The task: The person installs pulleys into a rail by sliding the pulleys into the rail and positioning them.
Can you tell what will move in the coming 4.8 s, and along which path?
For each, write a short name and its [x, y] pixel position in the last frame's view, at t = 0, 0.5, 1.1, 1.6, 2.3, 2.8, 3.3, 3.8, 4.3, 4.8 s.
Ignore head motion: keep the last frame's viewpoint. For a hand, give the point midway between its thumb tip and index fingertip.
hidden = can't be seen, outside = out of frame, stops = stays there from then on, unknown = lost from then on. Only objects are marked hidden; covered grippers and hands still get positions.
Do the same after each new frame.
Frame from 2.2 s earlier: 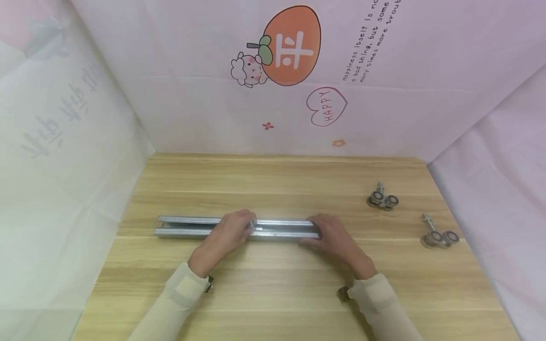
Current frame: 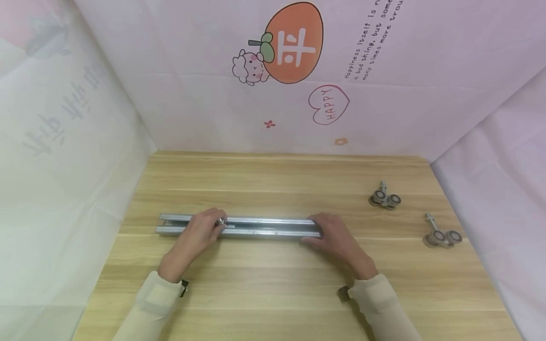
metal pulley with bolt: [223, 224] [223, 223] [216, 223] [207, 223] [194, 222] [185, 222] [177, 222] [171, 221] stops
left hand: [231, 225] [231, 225] [224, 224] [216, 223] [200, 222] [191, 222] [184, 222] [178, 221] stops

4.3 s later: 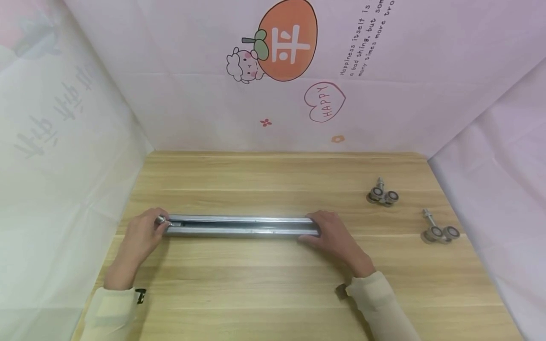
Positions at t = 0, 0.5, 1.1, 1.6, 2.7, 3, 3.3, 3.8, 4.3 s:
right hand: [307, 228] [308, 229] [308, 228] [307, 228] [373, 210] [404, 203] [427, 204] [437, 210] [429, 216]

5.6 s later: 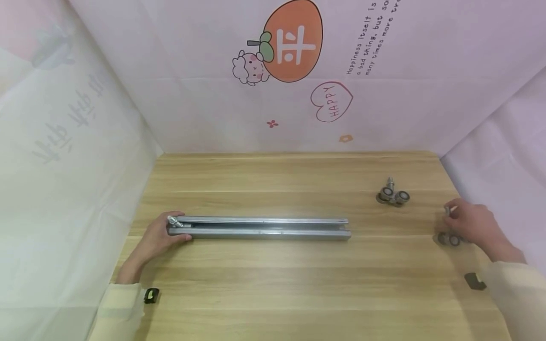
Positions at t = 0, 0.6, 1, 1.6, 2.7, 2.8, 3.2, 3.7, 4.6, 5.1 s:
metal pulley with bolt: [450, 233] [441, 220] [438, 220] [436, 222] [433, 222] [433, 222] [431, 224] [412, 225] [375, 232] [360, 231]
right hand: [450, 213] [456, 211] [451, 213] [448, 217] [445, 221] [446, 222] [444, 222] [427, 224] [387, 232] [373, 232]

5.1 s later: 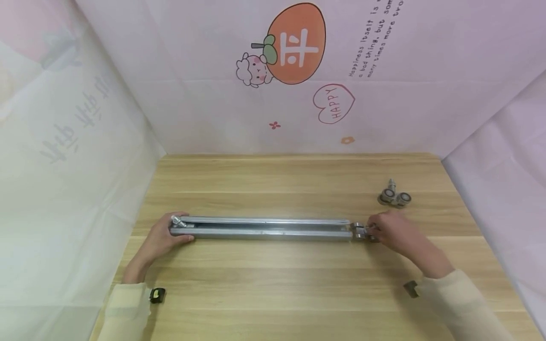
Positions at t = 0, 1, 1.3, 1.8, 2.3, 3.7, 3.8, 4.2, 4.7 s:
metal pulley with bolt: [363, 231] [358, 230] [354, 229] [349, 227] [345, 228] [330, 227] [329, 227] [323, 228] [314, 227]
right hand: [374, 233] [364, 232] [360, 231] [353, 228] [349, 229] unknown

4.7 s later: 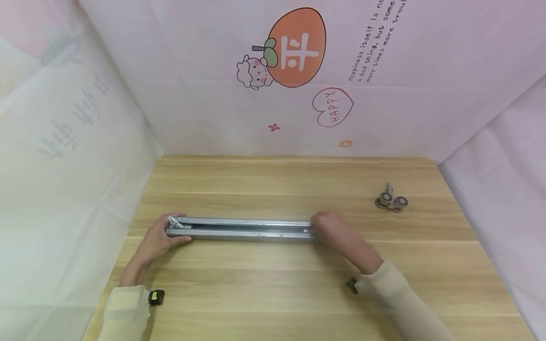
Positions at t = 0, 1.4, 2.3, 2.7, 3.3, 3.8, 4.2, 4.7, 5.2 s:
metal pulley with bolt: [312, 229] [292, 229] [279, 229] [273, 228] [268, 228] [259, 228] [255, 228] stops
right hand: [318, 230] [300, 228] [288, 226] [281, 227] [275, 227] [266, 228] [261, 227] [259, 228] [255, 230]

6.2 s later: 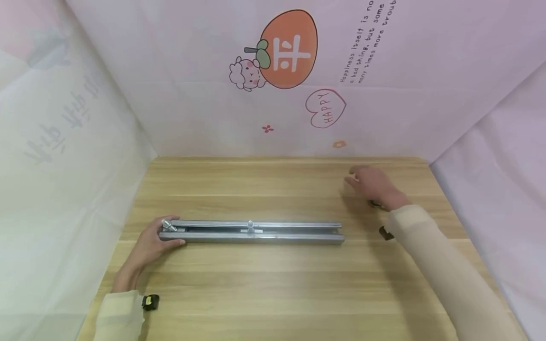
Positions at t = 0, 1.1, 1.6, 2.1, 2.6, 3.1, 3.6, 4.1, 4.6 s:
right hand: [353, 176] [385, 188] [386, 185] [387, 184] [388, 184] [392, 187] [395, 192] [396, 207] [395, 207]

